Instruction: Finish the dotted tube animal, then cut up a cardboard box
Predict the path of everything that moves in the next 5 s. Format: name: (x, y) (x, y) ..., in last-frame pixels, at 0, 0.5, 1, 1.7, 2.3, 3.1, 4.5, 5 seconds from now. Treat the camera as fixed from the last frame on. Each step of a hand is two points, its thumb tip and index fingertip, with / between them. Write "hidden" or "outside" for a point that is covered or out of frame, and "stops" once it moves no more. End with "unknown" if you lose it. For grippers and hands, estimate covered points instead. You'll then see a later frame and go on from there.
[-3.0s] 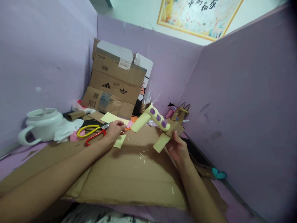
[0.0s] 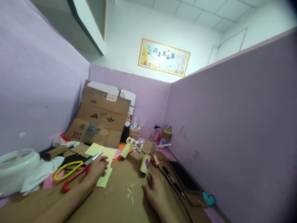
right hand: (145, 184)/(145, 172) (146, 190)/(141, 186) (147, 190)/(141, 187) (145, 189)/(141, 185) (146, 191)/(142, 187) (131, 191)/(129, 189) unknown

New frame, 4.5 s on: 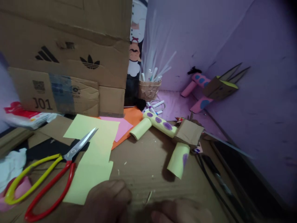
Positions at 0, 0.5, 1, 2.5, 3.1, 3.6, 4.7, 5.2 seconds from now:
yellow tube animal with purple dots: (165, 127) (165, 127) (165, 127) (158, 126) (136, 136) (138, 139) (144, 137) (144, 136)
left hand: (125, 206)/(126, 210) (126, 195)/(130, 198) (123, 194)/(127, 197) (119, 191)/(132, 188) (99, 162)/(109, 144) (108, 175)/(117, 160) (114, 174)/(118, 158) (114, 175)/(118, 158)

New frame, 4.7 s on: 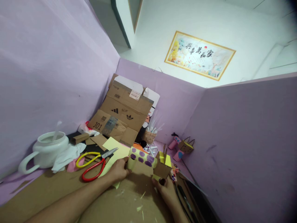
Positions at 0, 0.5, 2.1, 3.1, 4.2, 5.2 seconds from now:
yellow tube animal with purple dots: (146, 160) (146, 160) hidden (159, 149) (148, 158) (147, 155)
left hand: (129, 172)/(131, 165) (129, 172)/(132, 165) (129, 172)/(133, 169) (130, 156)/(133, 160) (127, 171)/(131, 165) (137, 166)/(135, 161)

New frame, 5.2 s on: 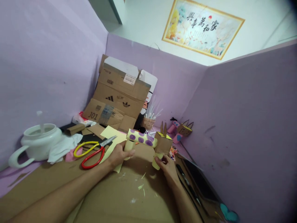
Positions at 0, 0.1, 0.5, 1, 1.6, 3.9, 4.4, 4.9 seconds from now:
ball of black yarn: (142, 130) (142, 130) (142, 130) (142, 130) (142, 130) (149, 113) (140, 142) (131, 170)
left hand: (136, 151)/(134, 147) (137, 151)/(134, 150) (139, 156)/(136, 155) (133, 155)/(135, 145) (128, 158)/(127, 153) (145, 113)/(145, 111) unknown
right hand: (156, 157)/(155, 157) (159, 157)/(156, 154) (165, 158)/(161, 154) (155, 158)/(158, 151) (155, 163)/(158, 155) (163, 177)/(161, 169) stops

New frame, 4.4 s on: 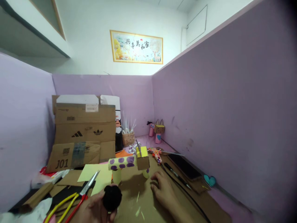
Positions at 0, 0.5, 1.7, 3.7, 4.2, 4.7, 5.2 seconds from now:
ball of black yarn: (116, 170) (118, 204) (116, 187) hidden hidden (112, 193) (112, 194)

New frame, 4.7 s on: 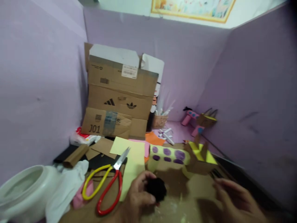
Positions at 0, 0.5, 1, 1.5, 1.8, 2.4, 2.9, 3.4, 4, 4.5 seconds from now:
ball of black yarn: (156, 189) (167, 204) (177, 220) (169, 215) (172, 221) (162, 209) (168, 218) (153, 213) (139, 202) outside
left hand: (156, 203)/(156, 180) (159, 204)/(161, 182) (173, 221)/(166, 194) (161, 205)/(161, 200) (164, 207)/(164, 202) (157, 199)/(158, 192) (163, 206)/(162, 197) (149, 196)/(151, 185) (137, 197)/(141, 178) outside
right hand: (214, 187)/(218, 184) (174, 204)/(169, 177) (178, 213)/(176, 193) outside outside/(177, 222) (193, 204)/(191, 204) (177, 214)/(178, 212) (201, 207)/(201, 207) (208, 202)/(197, 194) outside/(173, 209)

